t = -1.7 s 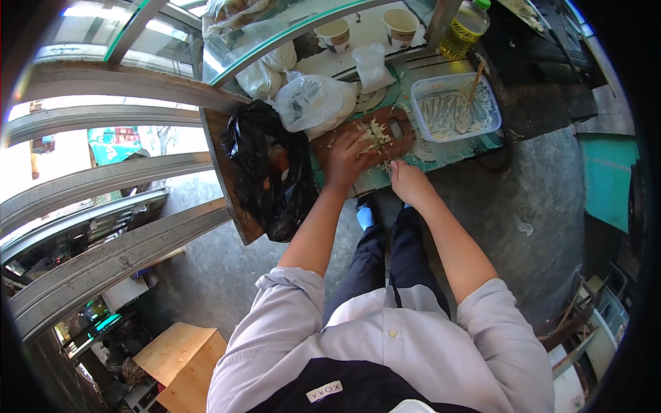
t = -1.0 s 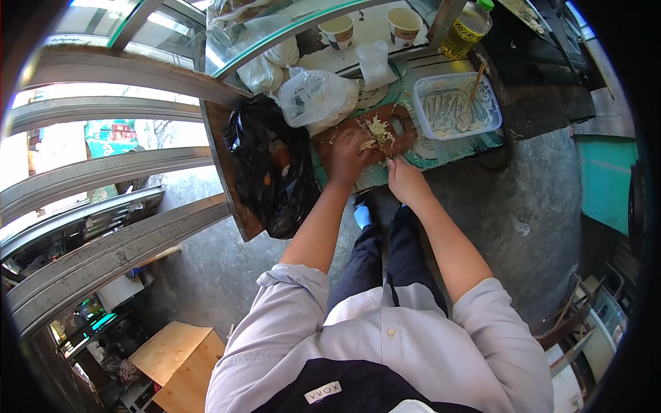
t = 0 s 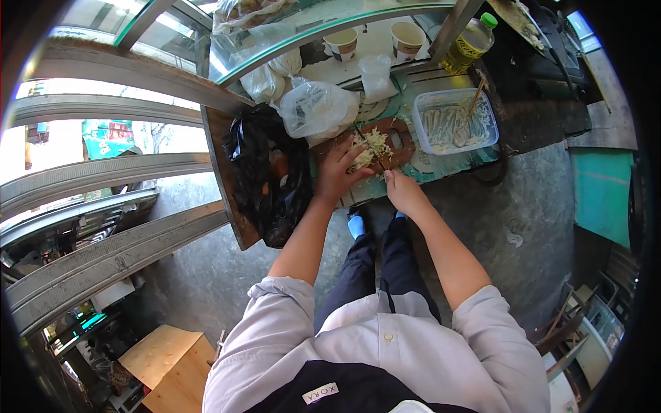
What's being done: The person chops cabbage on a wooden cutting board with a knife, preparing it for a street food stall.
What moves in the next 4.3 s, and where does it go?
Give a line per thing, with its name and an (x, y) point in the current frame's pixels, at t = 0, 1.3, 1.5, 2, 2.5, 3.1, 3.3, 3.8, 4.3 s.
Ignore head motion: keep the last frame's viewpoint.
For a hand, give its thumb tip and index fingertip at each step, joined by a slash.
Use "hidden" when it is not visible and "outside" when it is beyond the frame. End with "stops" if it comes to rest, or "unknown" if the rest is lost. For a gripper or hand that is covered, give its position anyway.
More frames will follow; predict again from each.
left hand: (367, 166)/(364, 148) (366, 165)/(359, 156) (365, 169)/(360, 156) (359, 167)/(359, 158) (358, 165)/(355, 158) (358, 166)/(355, 159) (357, 167)/(353, 161) (358, 166)/(354, 160) (357, 171)/(350, 156)
right hand: (387, 171)/(389, 180) (383, 178)/(386, 183) stops

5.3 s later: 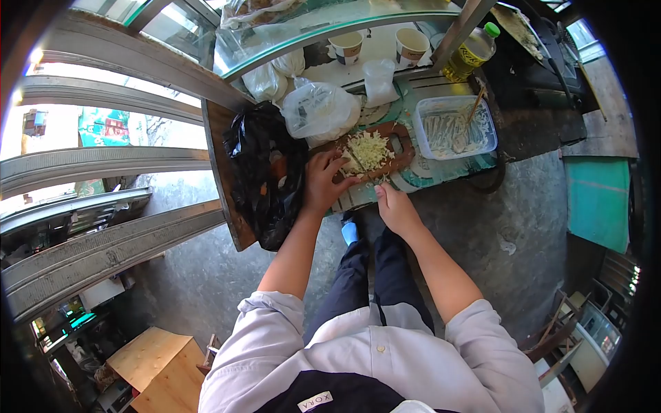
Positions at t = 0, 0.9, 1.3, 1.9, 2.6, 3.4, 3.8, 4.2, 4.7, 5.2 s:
wooden-handled knife: (365, 173) (360, 168) (357, 172) (356, 172) (398, 149) (403, 141) stops
left hand: (353, 176)/(346, 160) (345, 171)/(342, 161) (340, 174)/(330, 156) (328, 176)/(328, 163) (346, 167)/(342, 159) (339, 165)/(332, 151) stops
right hand: (377, 187)/(379, 191) (372, 181)/(375, 188) (370, 189)/(373, 195) (367, 189)/(370, 195) (402, 180)/(412, 145) (442, 188)/(436, 187) (543, 106)/(547, 102) (533, 96)/(543, 100) stops

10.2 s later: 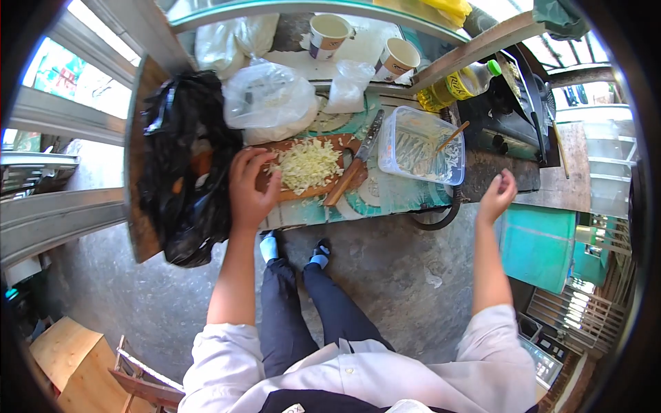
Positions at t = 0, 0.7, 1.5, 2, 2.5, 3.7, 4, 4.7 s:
wooden-handled knife: (357, 159) (362, 170) (291, 192) (285, 189) (283, 197) (296, 188) (299, 183) (307, 186)
left hand: (275, 172)/(271, 158) (272, 184)/(280, 170) (280, 189)/(278, 173) (274, 193)/(272, 182) (272, 193)/(271, 188) (286, 181)/(283, 171) stops
right hand: (495, 175)/(501, 172) (349, 189)/(370, 166) (300, 234)/(302, 203) (296, 233)/(296, 202) (293, 234)/(291, 206) (310, 222)/(306, 199) (315, 221)/(312, 197) (322, 219)/(318, 195)

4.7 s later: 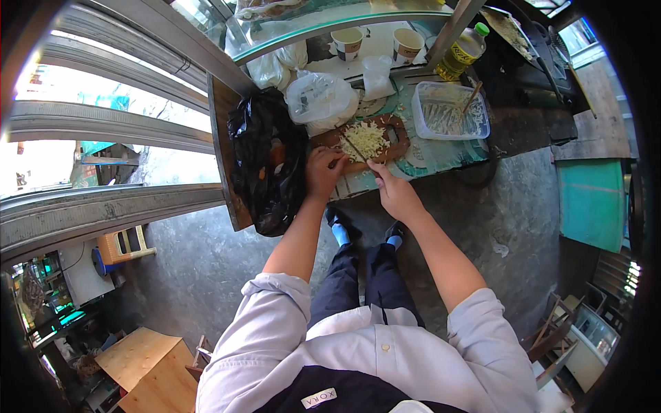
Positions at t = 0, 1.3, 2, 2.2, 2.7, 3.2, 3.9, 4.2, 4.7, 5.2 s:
wooden-handled knife: (362, 158) (366, 155) (385, 145) (383, 147) (383, 147) (381, 150) (385, 147) (380, 151) (388, 175) (395, 170)
left hand: (347, 159)/(341, 154) (356, 158)/(347, 149) (375, 149)/(368, 126) (369, 144)/(365, 132) (367, 141)/(364, 138) (367, 141)/(364, 138) (366, 130)/(359, 129) (380, 156)/(373, 160) (360, 134)/(361, 145) (360, 140)/(364, 144)
right hand: (378, 180)/(371, 163) (385, 176)/(378, 159) (398, 173)/(395, 153) (395, 171)/(392, 153) (393, 168)/(388, 152) (394, 169)/(387, 154) (393, 168)/(390, 152) (388, 167)/(384, 152) (402, 183)/(393, 174) (404, 171)/(394, 162)

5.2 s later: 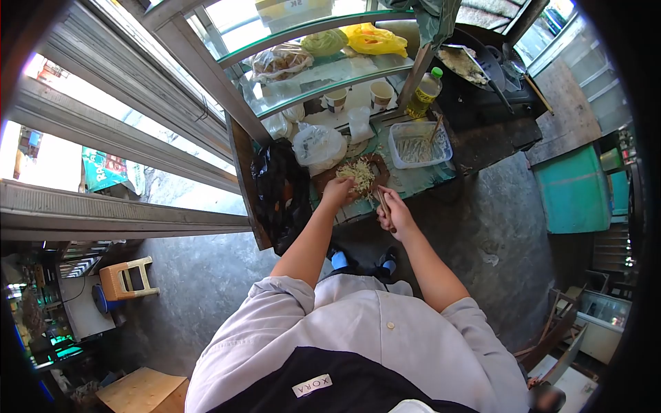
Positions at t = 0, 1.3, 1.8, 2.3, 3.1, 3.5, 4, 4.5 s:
wooden-handled knife: (379, 194) hidden (425, 213) (443, 237) (438, 238) (437, 238) (431, 228) (442, 200)
wooden cutting board: (352, 178) (353, 180) (348, 177) (349, 176) (358, 181) (349, 184) (345, 190) (383, 159)
pile of chopped cabbage: (357, 174) (354, 182) (350, 177) (351, 176) (361, 182) (353, 185) (347, 191) (389, 159)
left hand: (350, 175)/(354, 178) (328, 171)/(339, 176) (330, 170)/(324, 162) (327, 178)/(311, 161) (359, 224)/(330, 185) (348, 224)/(319, 190) (344, 232)/(314, 196) (375, 203)/(351, 159)
right hand: (386, 194)/(377, 188) (369, 170)/(371, 171) (418, 221)/(416, 220) (435, 247)/(433, 247) (430, 249)/(427, 249) (431, 247)/(428, 247) (426, 235)/(423, 236) (433, 215)/(434, 216)

